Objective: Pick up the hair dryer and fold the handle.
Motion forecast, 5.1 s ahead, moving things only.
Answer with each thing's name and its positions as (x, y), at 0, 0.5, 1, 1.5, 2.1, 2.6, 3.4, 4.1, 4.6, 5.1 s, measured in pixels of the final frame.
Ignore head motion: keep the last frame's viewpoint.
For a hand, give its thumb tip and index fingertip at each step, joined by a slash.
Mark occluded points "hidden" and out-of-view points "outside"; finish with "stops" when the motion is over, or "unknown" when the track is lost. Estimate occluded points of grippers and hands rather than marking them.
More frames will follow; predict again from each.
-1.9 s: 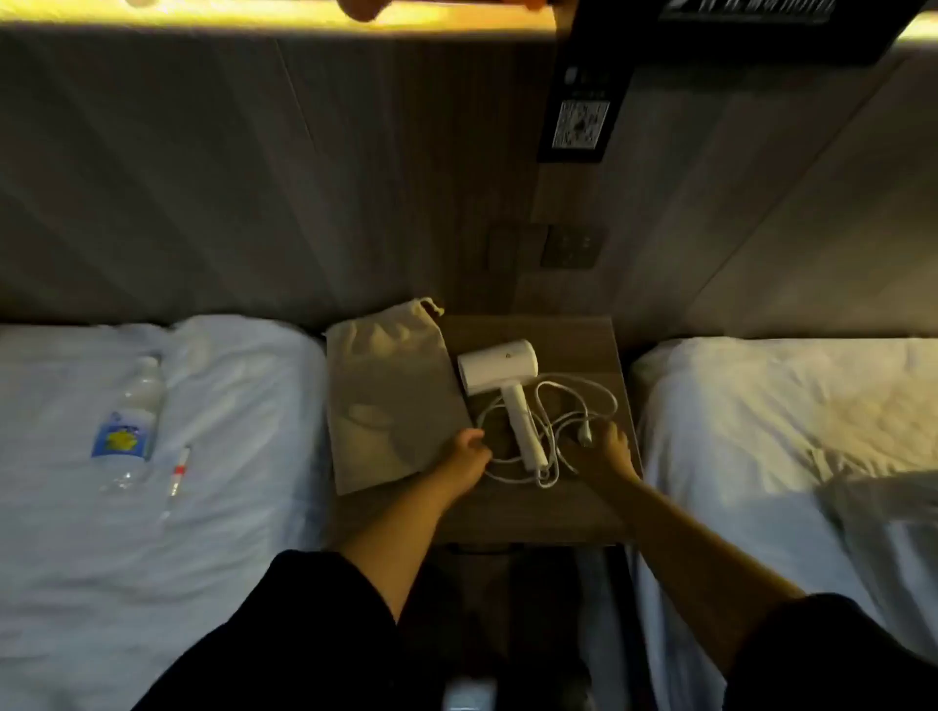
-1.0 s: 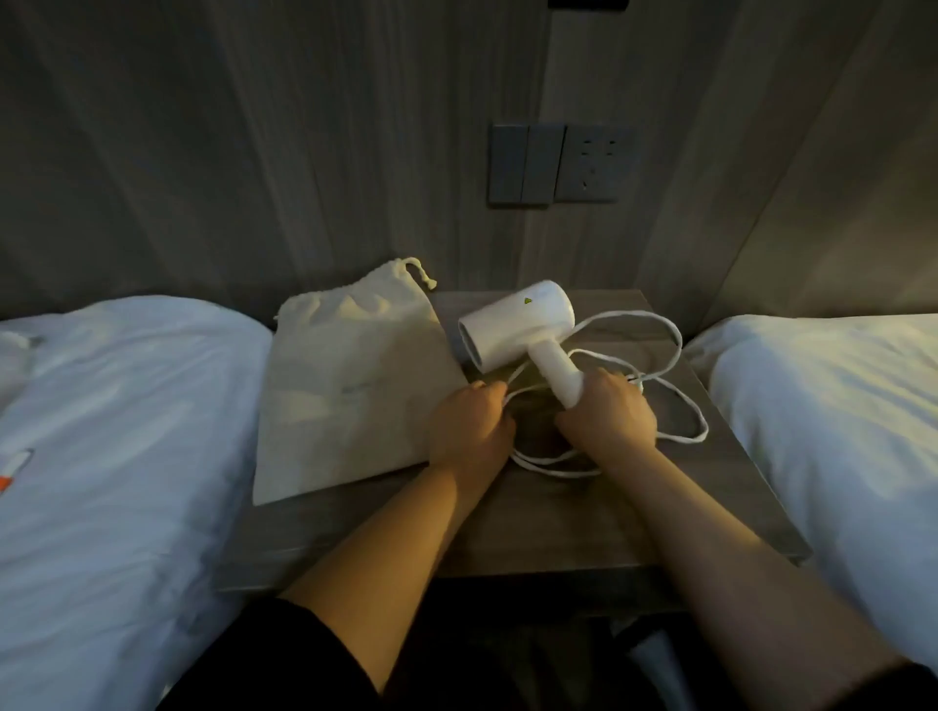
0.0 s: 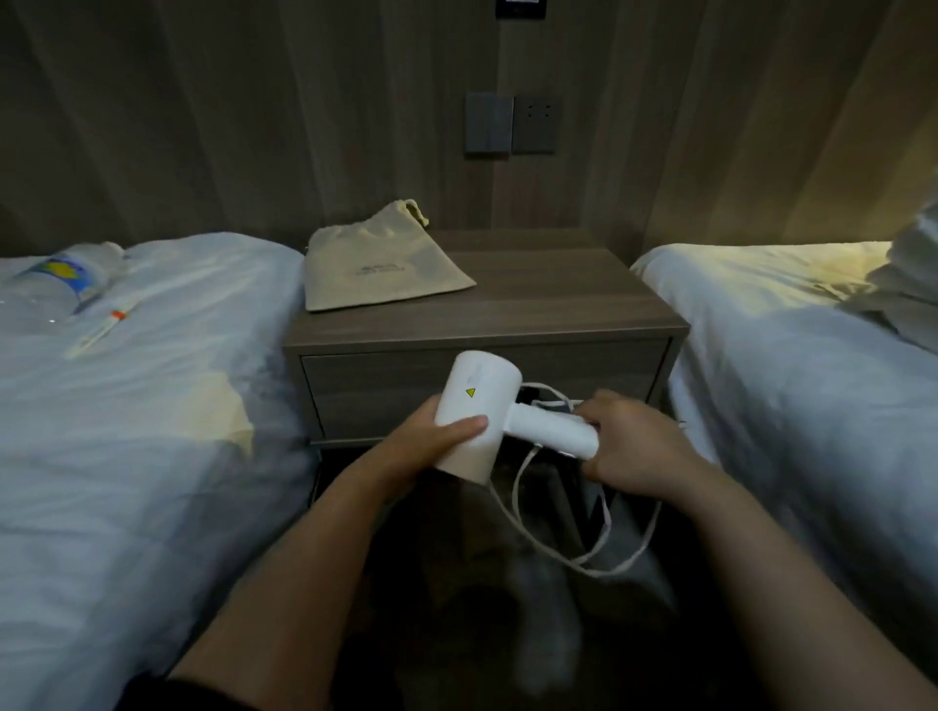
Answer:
white hair dryer with power cord: (498, 418) (471, 395) (451, 382) (489, 402) (487, 393) (488, 396) (487, 406) (524, 412) (546, 467) (527, 381)
left hand: (482, 413)/(473, 403) (449, 412)/(443, 370) (433, 395)/(421, 362) (475, 419)/(454, 367) (474, 407)/(450, 355) (482, 405)/(453, 361) (472, 372)/(452, 364) (505, 399)/(461, 348) (517, 516)/(535, 447) (503, 431)/(514, 393)
right hand: (578, 463)/(572, 432) (618, 415)/(602, 391) (653, 424)/(626, 385) (610, 392)/(591, 417) (549, 424)/(566, 442) (535, 422)/(555, 443) (540, 408)/(557, 438) (555, 389)/(570, 424) (558, 428)/(581, 444) (613, 368)/(599, 360)

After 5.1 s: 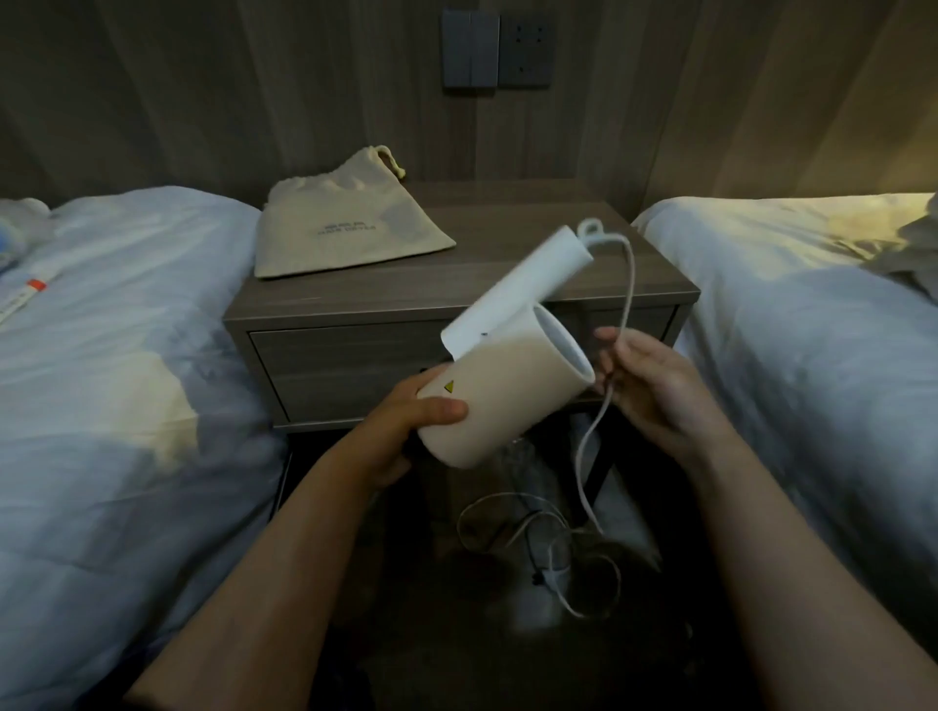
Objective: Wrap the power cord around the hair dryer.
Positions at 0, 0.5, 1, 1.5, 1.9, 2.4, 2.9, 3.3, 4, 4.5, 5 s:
white hair dryer with power cord: (509, 364) (437, 296) (509, 381) (521, 470) (541, 507) (495, 351) (446, 322) (459, 338) (498, 434) (530, 499) (560, 480)
left hand: (477, 428)/(494, 375) (448, 347)/(430, 322) (498, 436)/(468, 354) (483, 515)/(505, 436) (474, 548)/(522, 475) (479, 416)/(479, 369) (452, 364)/(417, 325) (459, 398)/(420, 335) (476, 472)/(487, 404) (472, 540)/(507, 467) (496, 527)/(543, 453)
right hand: (611, 344)/(594, 334) (542, 405)/(543, 434) (565, 453)/(531, 458) (543, 431)/(585, 419) (582, 422)/(580, 419) (550, 390)/(544, 385) (546, 397)/(531, 411) (530, 431)/(507, 425) (544, 432)/(546, 425) (554, 414)/(581, 407) (600, 397)/(573, 387)

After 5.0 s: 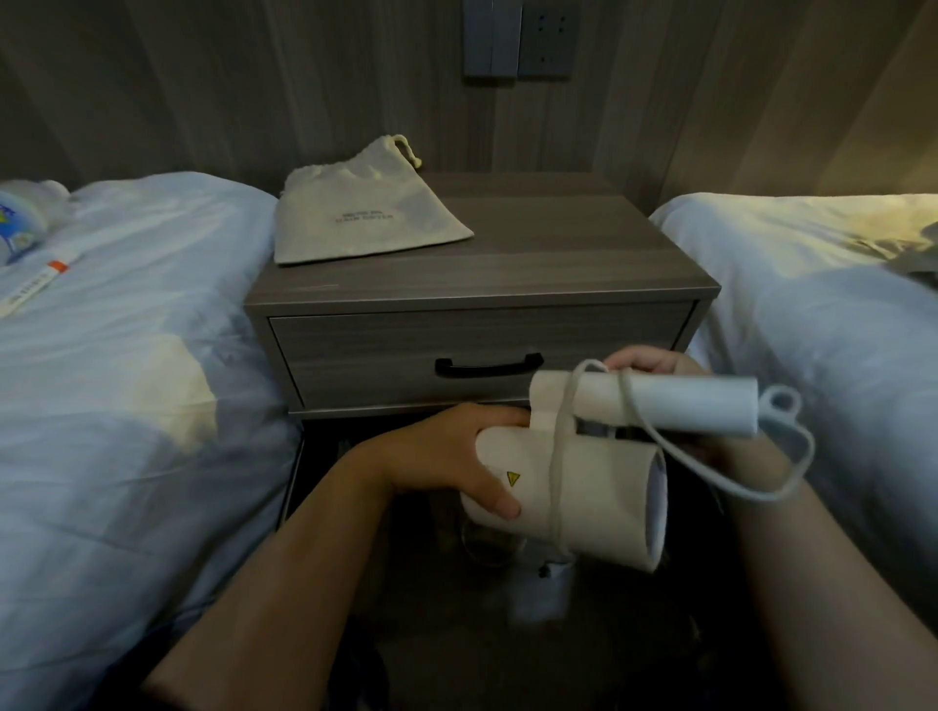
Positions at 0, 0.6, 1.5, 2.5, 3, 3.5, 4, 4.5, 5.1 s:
white hair dryer with power cord: (582, 469) (534, 351) (517, 342) (515, 364) (535, 440) (556, 475) (582, 482) (550, 373) (564, 381)
left hand: (519, 514)/(564, 442) (528, 390)/(516, 365) (515, 377)/(492, 355) (504, 415)/(473, 342) (513, 485)/(518, 411) (513, 518)/(538, 445) (518, 523)/(559, 444) (540, 423)/(524, 370) (507, 351)/(496, 341)
right hand: (625, 388)/(595, 378) (578, 379)/(549, 374) (578, 378)/(594, 416) (595, 486)/(569, 490) (573, 412)/(605, 415) (587, 407)/(591, 406) (621, 406)/(584, 390) (619, 321)/(557, 337) (607, 339)/(578, 334)

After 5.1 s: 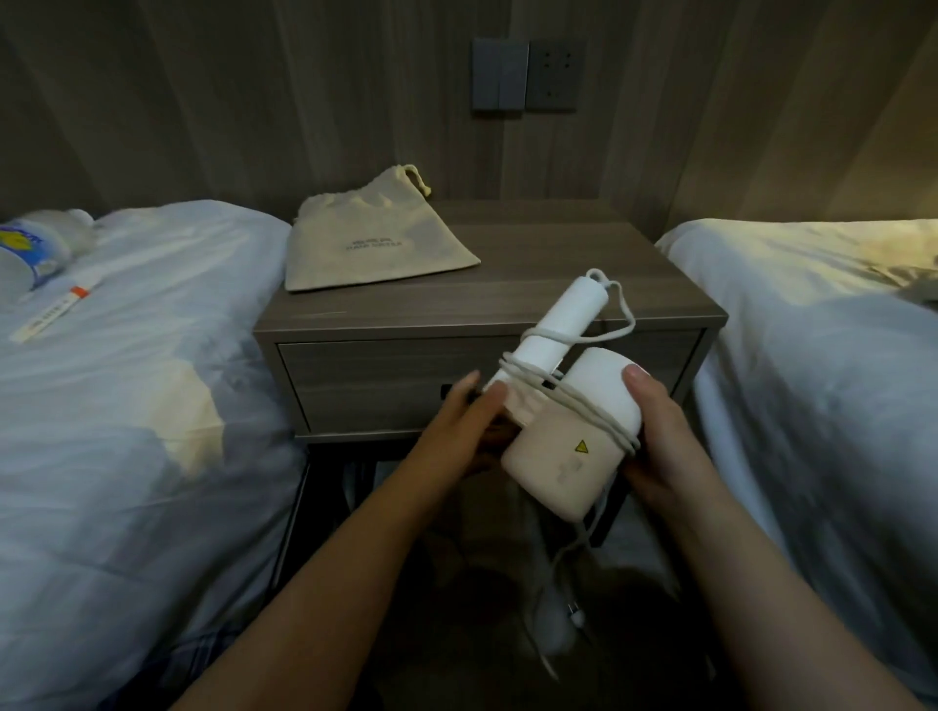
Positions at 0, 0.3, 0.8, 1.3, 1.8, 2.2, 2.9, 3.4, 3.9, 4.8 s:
white hair dryer with power cord: (569, 410) (563, 420) (547, 421) (542, 418) (555, 409) (535, 377) (524, 373) (485, 349) (528, 408) (573, 474)
left hand: (510, 380)/(500, 369) (496, 389)/(504, 370) (488, 389)/(501, 389) (507, 387)/(523, 399) (581, 505)/(531, 356) (543, 455)/(500, 330) (525, 453)/(507, 323) (493, 423)/(465, 308) (502, 472)/(529, 364) (536, 521)/(590, 429)
right hand: (612, 370)/(583, 363) (605, 371)/(573, 377) (579, 378)/(571, 371) (573, 384)/(572, 373) (592, 371)/(589, 372) (599, 375)/(570, 377) (567, 420)/(563, 438) (568, 452)/(563, 462) (602, 455)/(583, 466) (617, 412)/(636, 405)

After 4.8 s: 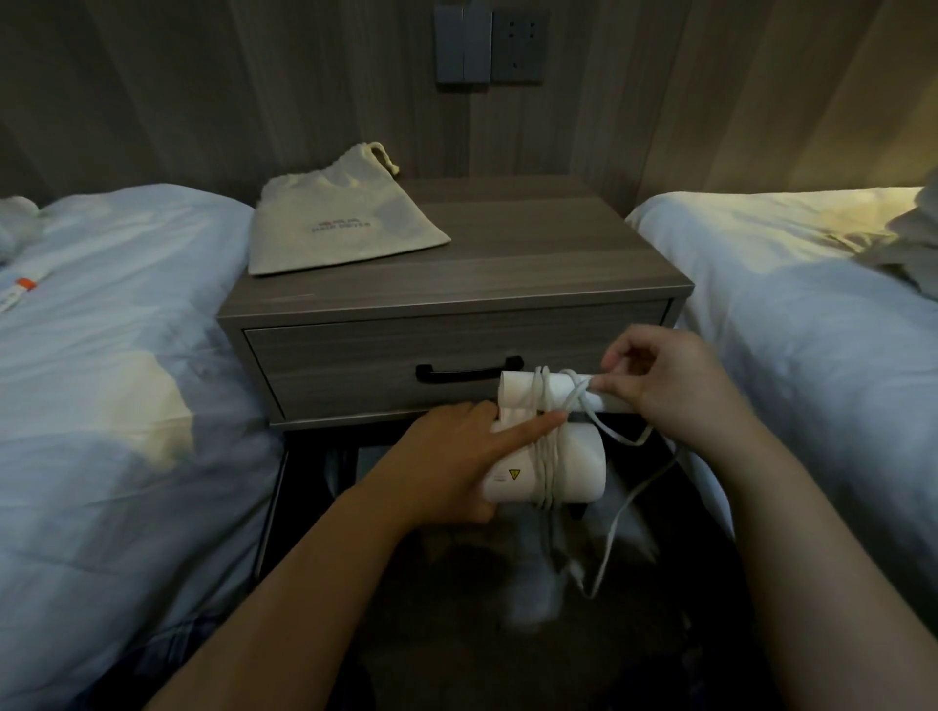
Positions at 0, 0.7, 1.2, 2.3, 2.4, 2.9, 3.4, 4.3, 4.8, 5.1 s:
white hair dryer with power cord: (547, 444) (563, 469) (548, 470) (515, 367) (522, 372) (522, 368) (506, 393) (511, 375) (504, 377) (496, 368)
left hand: (513, 492)/(561, 399) (518, 515)/(573, 443) (497, 531)/(545, 426) (511, 428)/(487, 329) (514, 427)/(487, 328) (523, 425)/(468, 309) (446, 356)/(460, 345) (530, 432)/(454, 320) (522, 416)/(462, 313) (519, 415)/(460, 303)
right hand: (587, 382)/(605, 374) (564, 397)/(603, 381) (616, 390)/(611, 380) (565, 348)/(524, 382) (552, 356)/(521, 382) (540, 371)/(520, 362) (563, 406)/(514, 382) (530, 375)/(532, 369) (526, 402)/(514, 393) (538, 362)/(527, 408)

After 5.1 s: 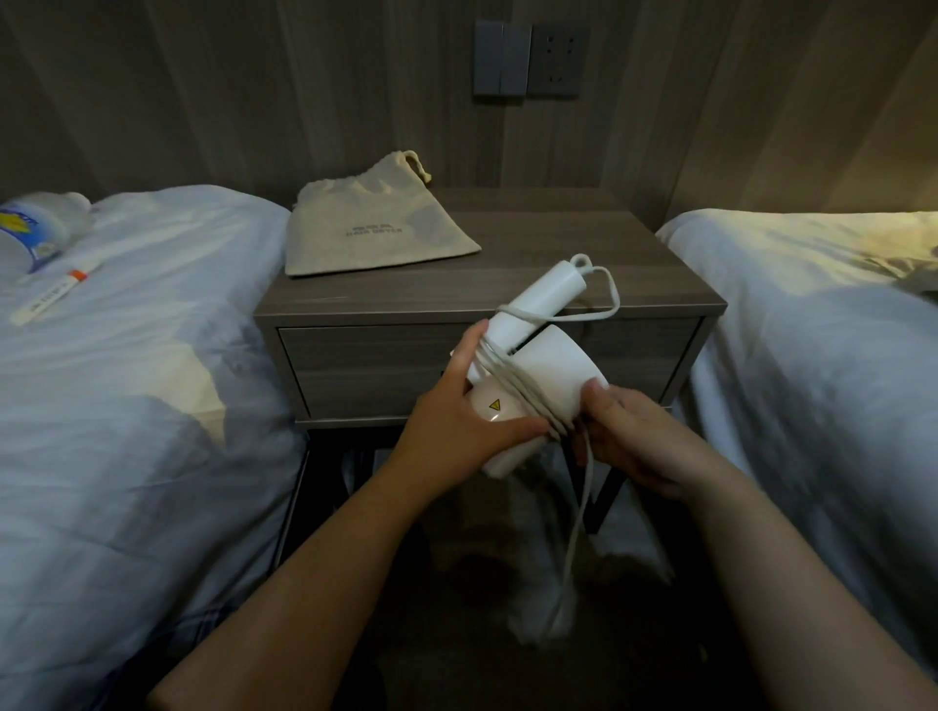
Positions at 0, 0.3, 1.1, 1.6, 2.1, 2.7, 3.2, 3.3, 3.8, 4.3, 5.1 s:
white hair dryer with power cord: (525, 378) (500, 354) (499, 361) (554, 437) (553, 453) (557, 463) (573, 483) (574, 485) (562, 470) (540, 416) (542, 427)
left hand: (546, 426)/(491, 312) (525, 404)/(452, 299) (512, 426)/(489, 307) (540, 495)/(559, 376) (534, 504)/(563, 390) (541, 515)/(568, 395) (558, 529)/(600, 431) (561, 531)/(605, 437) (549, 515)/(569, 413) (539, 474)/(529, 364) (550, 482)/(541, 374)
right hand: (567, 374)/(554, 420) (573, 404)/(547, 411) (568, 468)/(563, 486) (578, 432)/(604, 424) (604, 404)/(630, 402) (613, 376)/(612, 385) (600, 380)/(603, 392) (600, 380)/(606, 398) (604, 397)/(590, 381) (611, 410)/(612, 414) (566, 406)/(561, 414)

